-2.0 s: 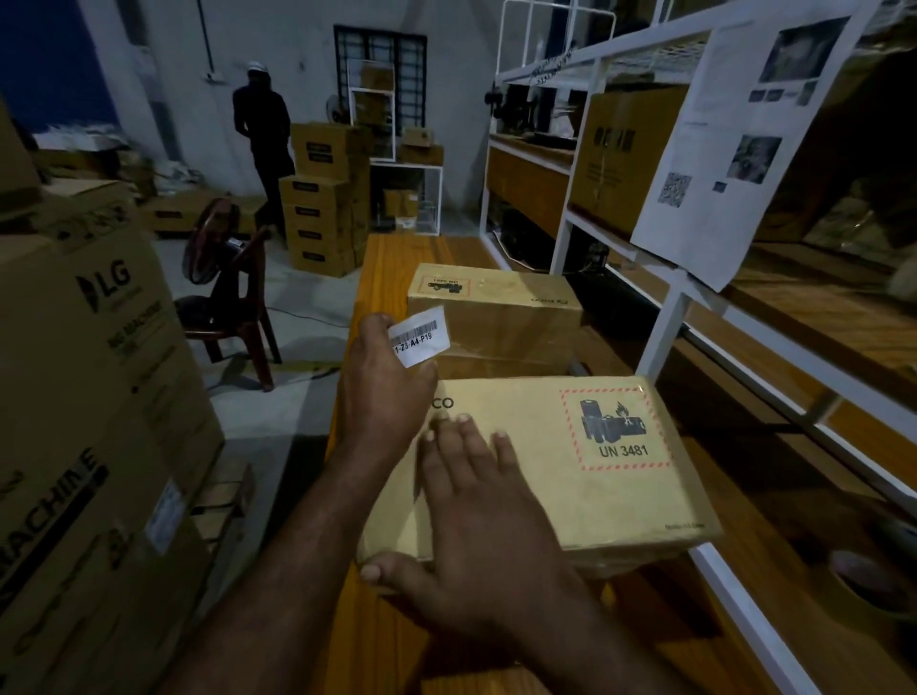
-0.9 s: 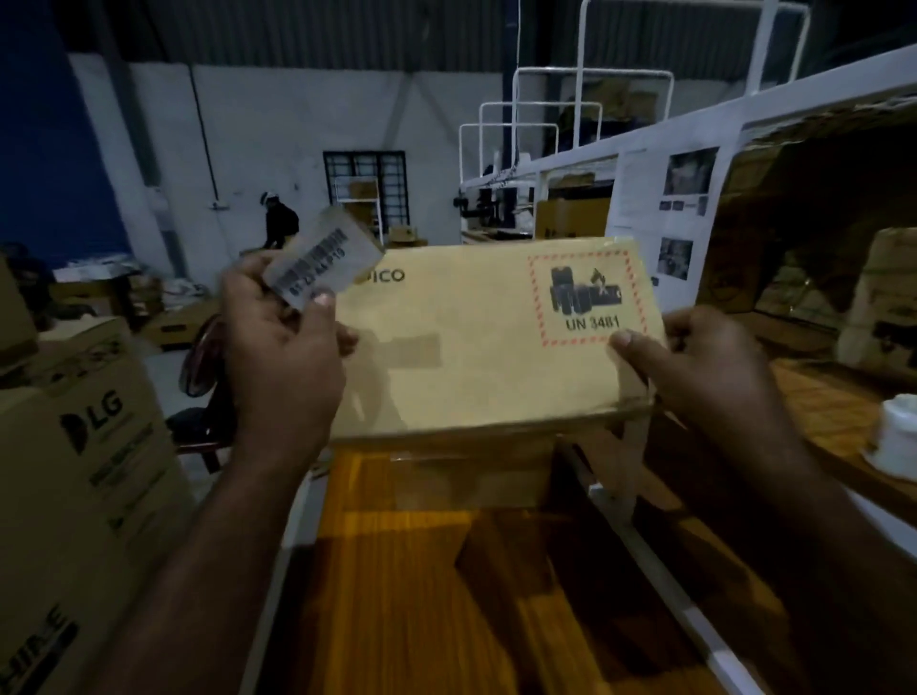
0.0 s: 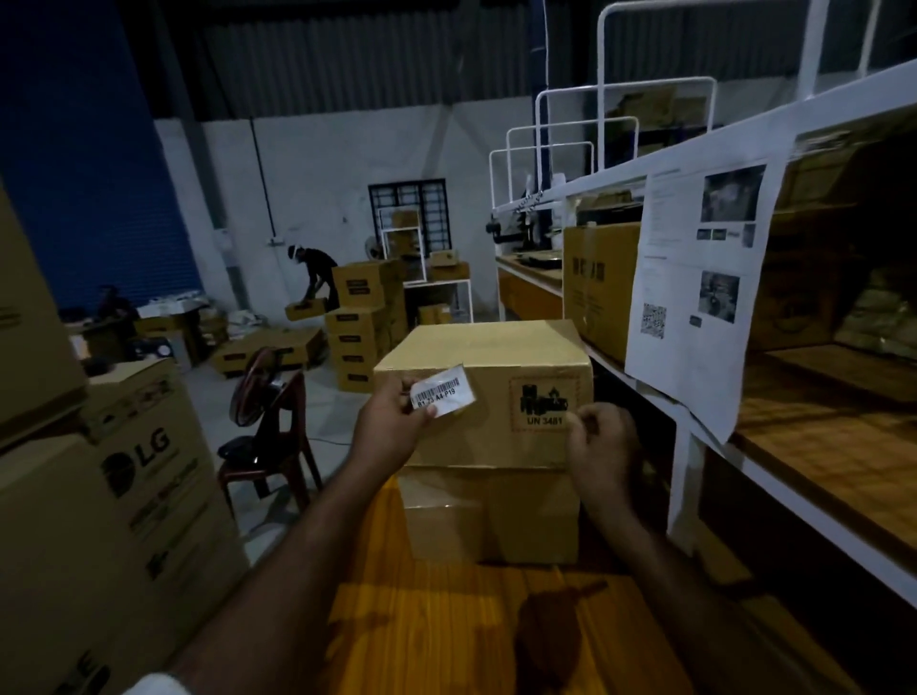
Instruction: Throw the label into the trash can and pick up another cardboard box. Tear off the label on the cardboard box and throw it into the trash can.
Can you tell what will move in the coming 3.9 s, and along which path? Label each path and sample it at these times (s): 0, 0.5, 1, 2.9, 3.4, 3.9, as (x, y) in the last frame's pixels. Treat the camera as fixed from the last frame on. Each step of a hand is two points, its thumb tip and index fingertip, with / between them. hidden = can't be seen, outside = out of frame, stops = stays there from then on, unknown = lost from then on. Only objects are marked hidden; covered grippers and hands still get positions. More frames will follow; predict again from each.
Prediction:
small barcode label: (441, 393) (193, 680) hidden hidden hidden hidden
left hand: (431, 408)/(423, 388) (172, 692)/outside unknown
right hand: (573, 416)/(576, 418) (245, 634)/(243, 650) unknown

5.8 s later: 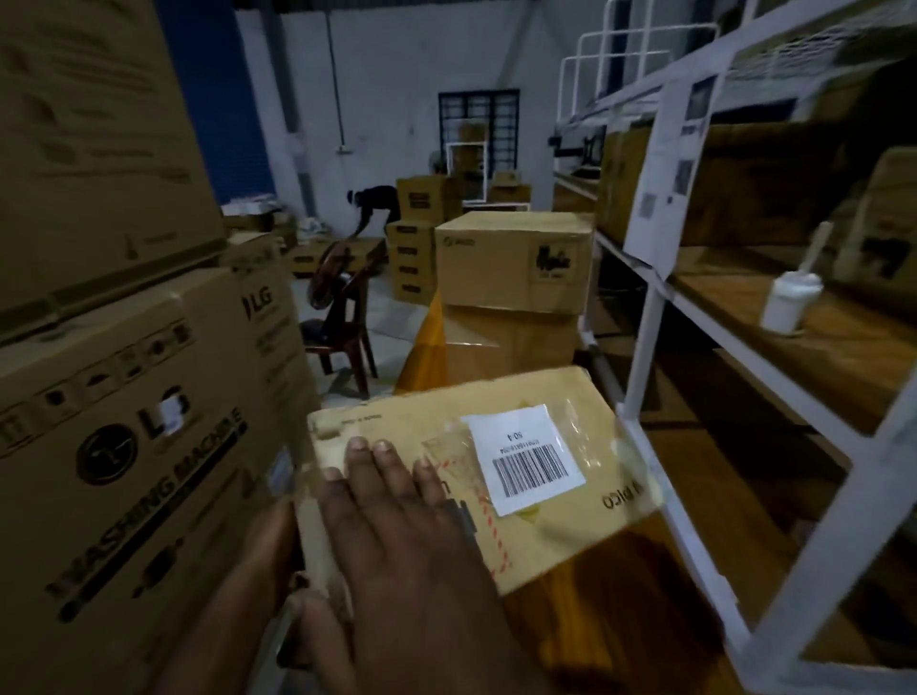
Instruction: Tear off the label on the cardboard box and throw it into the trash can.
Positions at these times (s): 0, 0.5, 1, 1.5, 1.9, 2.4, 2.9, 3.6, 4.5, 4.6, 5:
worn PICO cardboard box: (480, 494) (470, 444) (467, 436) (471, 452) (469, 455) (471, 456) (471, 459) (471, 467) stops
barcode label with clear tape: (523, 457) (481, 407) (484, 400) (484, 405) (486, 407) (485, 405) (485, 403) (488, 402) (478, 409) (478, 408) (482, 399)
right hand: (300, 597)/(333, 483) (356, 428)/(364, 436) (408, 408)/(399, 419) (522, 368)/(518, 374) (528, 376)/(519, 375) (521, 378)/(516, 371) (509, 381)/(515, 382) (519, 376)/(518, 379) (491, 396)/(490, 394) (490, 394)/(488, 390) (496, 392)/(493, 373)

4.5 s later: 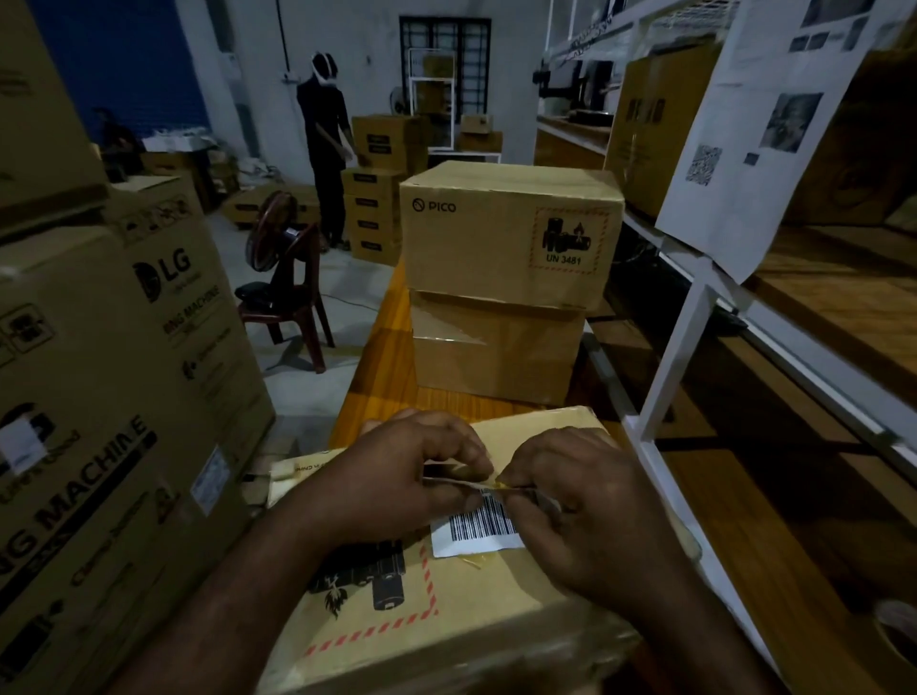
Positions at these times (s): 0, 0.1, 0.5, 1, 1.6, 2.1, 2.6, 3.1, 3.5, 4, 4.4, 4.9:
worn PICO cardboard box: (466, 570) (466, 570) (466, 570) (466, 570) (466, 570) (466, 570) (466, 570) (466, 570) (466, 570) (475, 544) (471, 560) (457, 555)
barcode label with clear tape: (480, 516) (480, 517) (488, 504) (488, 499) (485, 485) (483, 486) (480, 482) (517, 404) (462, 408) (455, 362) (449, 375) (441, 371)
left hand: (487, 499)/(501, 466) (483, 499)/(492, 481) (474, 498)/(479, 486) (478, 497)/(489, 467) (471, 480)/(469, 465) (439, 508)/(455, 453) (436, 501)/(431, 454) (440, 497)/(447, 434) (410, 429)/(412, 430) (420, 374)/(436, 367) (411, 378)/(418, 381) (409, 370)/(416, 374)
right hand: (502, 494)/(499, 486) (502, 494)/(497, 481) (513, 496)/(507, 455) (524, 476)/(508, 479) (501, 487)/(499, 478) (516, 487)/(502, 477) (513, 498)/(502, 471) (549, 432)/(545, 417) (502, 436)/(488, 424) (349, 575)/(400, 500) (392, 519)/(473, 427) (436, 519)/(480, 452)

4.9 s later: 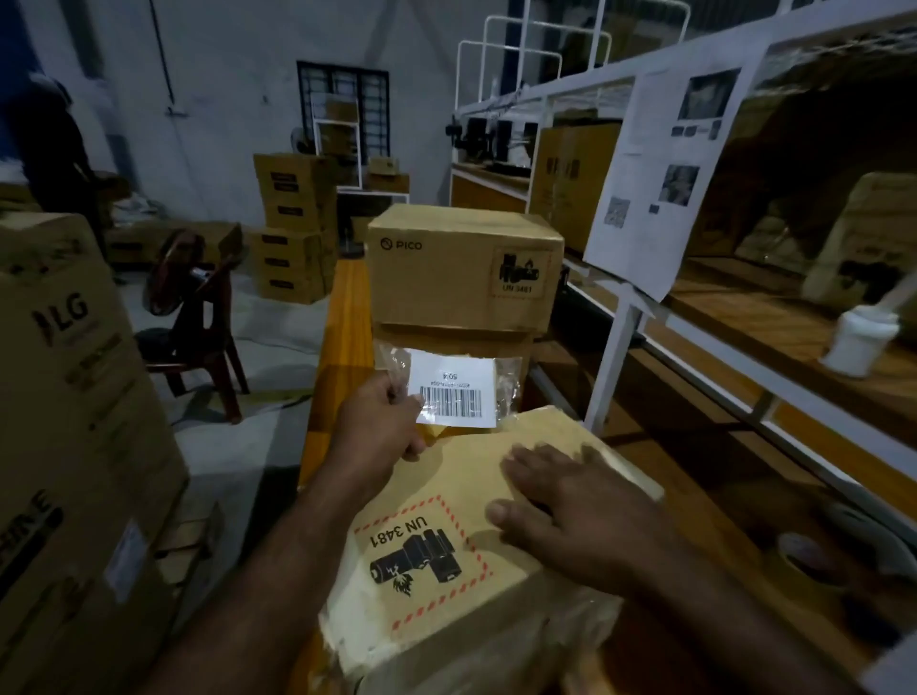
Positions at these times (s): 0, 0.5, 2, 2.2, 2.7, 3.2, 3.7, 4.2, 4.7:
worn PICO cardboard box: (484, 552) (493, 578) (522, 586) (496, 562) (492, 522) (492, 522) (472, 525) (498, 208) (509, 101)
barcode label with clear tape: (451, 388) (456, 389) (455, 392) (465, 390) (487, 383) (483, 399) (524, 416) (593, 159) (584, 80)
left hand: (416, 393)/(421, 395) (420, 397)/(411, 403) (414, 399)/(415, 408) (423, 396)/(428, 402) (442, 397)/(449, 397) (384, 423)/(382, 419) (352, 510)/(309, 482) (338, 157)/(337, 142) (392, 72)/(368, 31)
right hand: (492, 506)/(495, 455) (529, 516)/(521, 476) (403, 656)/(395, 539) (536, 456)/(538, 444) (531, 349)/(526, 341) (528, 394)/(519, 367) (564, 413)/(562, 415) (644, 178)/(649, 176) (626, 91)/(629, 89)

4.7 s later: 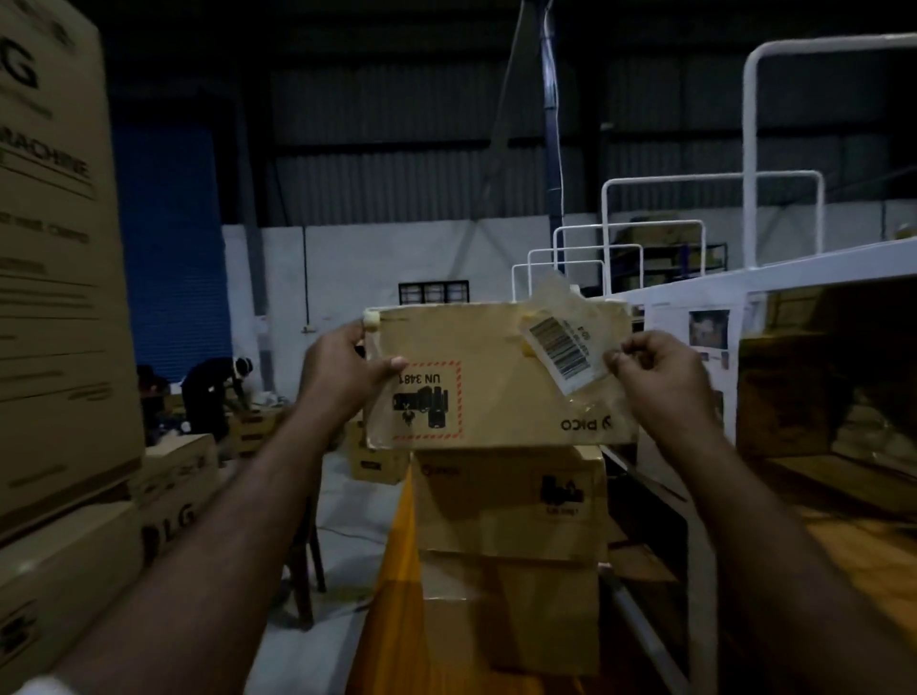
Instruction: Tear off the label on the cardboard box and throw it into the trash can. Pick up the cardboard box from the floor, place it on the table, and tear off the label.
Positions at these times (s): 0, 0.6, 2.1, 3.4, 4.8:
worn PICO cardboard box: (497, 375) (491, 414) stops
barcode label with clear tape: (567, 345) (504, 423) hidden hidden hidden
left hand: (402, 362)/(387, 335) (464, 427)/(458, 423) unknown
right hand: (609, 351)/(611, 349) (542, 421)/(542, 421) unknown

